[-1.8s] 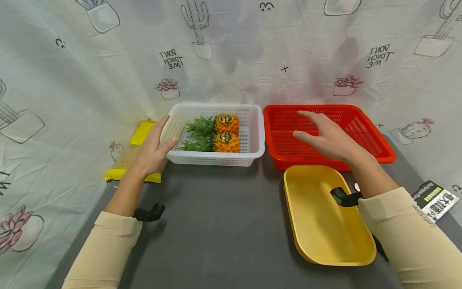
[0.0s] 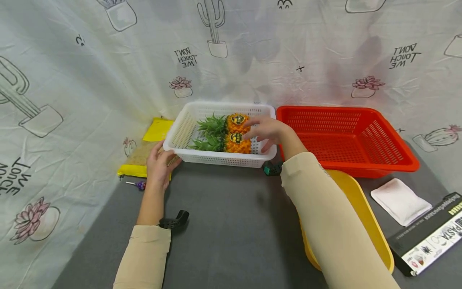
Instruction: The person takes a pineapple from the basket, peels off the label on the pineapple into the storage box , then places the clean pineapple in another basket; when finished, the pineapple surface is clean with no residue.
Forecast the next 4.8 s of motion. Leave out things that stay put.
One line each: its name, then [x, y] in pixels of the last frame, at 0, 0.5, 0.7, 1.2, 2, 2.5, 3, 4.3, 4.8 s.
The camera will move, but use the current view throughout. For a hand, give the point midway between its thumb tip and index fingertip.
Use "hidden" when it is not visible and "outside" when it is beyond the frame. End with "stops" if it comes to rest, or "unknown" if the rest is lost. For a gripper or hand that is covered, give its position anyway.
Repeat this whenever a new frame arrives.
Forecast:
small pineapple with green crown: [228, 144] [228, 144] [228, 142] [226, 143] [223, 136] [222, 129] [223, 131] [242, 181] [240, 188]
round black and yellow label: [237, 138] [237, 138] [236, 137] [236, 138] [235, 130] [236, 121] [242, 121] [257, 171] [252, 179]
right hand: [241, 133] [237, 136] [236, 137] [236, 140] [237, 134] [238, 125] [243, 125] [260, 176] [256, 183]

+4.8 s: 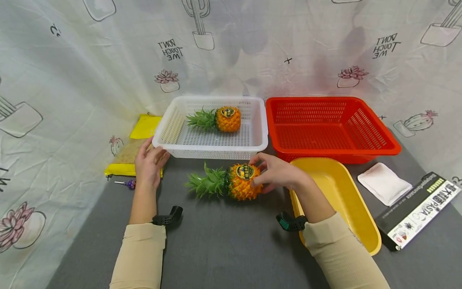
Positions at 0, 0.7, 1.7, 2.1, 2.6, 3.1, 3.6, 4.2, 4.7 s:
left hand: [154, 140] [146, 137] [230, 172] [233, 177] [233, 180] [233, 180] [233, 183] stops

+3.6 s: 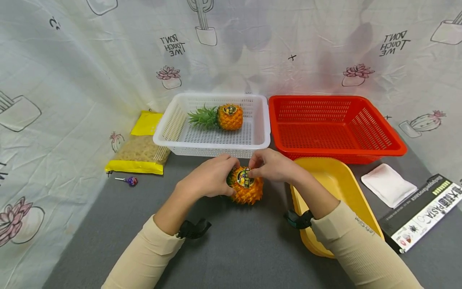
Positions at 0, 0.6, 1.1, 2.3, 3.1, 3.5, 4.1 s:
round black and yellow label: [245, 178] [244, 179] [244, 179] [246, 179] [251, 172] [264, 171] [293, 171]
right hand: [249, 174] [247, 171] [247, 173] [247, 173] [254, 166] [268, 164] [299, 166]

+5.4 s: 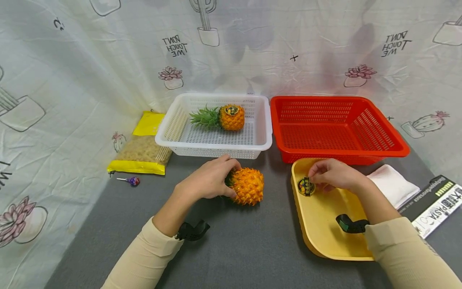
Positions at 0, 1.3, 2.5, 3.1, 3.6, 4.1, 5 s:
small pineapple with green crown: [236, 185] [236, 185] [236, 185] [236, 184] [236, 184] [238, 187] [270, 190]
left hand: [236, 184] [236, 182] [237, 184] [237, 184] [236, 183] [236, 179] [226, 151]
right hand: [309, 182] [308, 175] [255, 169] [244, 182] [244, 182] [248, 184] [285, 188]

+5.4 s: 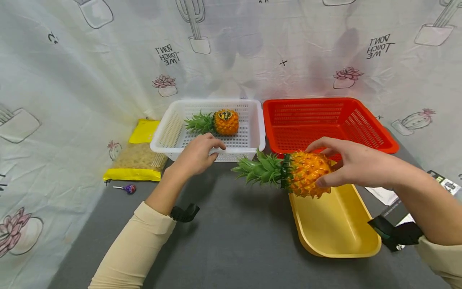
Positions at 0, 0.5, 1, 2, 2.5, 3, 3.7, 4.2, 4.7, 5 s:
small pineapple with green crown: [292, 173] [321, 147] [329, 126] [316, 122] [307, 125] [308, 123] stops
right hand: [310, 169] [342, 141] [349, 119] [332, 117] [326, 121] unknown

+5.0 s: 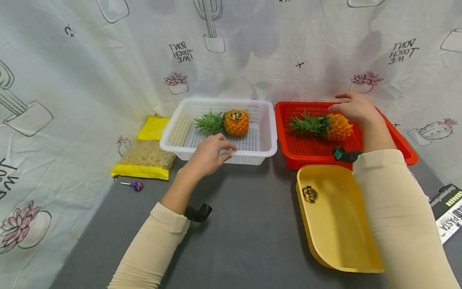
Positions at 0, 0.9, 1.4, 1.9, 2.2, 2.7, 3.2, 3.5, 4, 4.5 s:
right hand: [333, 100] [290, 94] [262, 98] [247, 108] [244, 112] [242, 116] stops

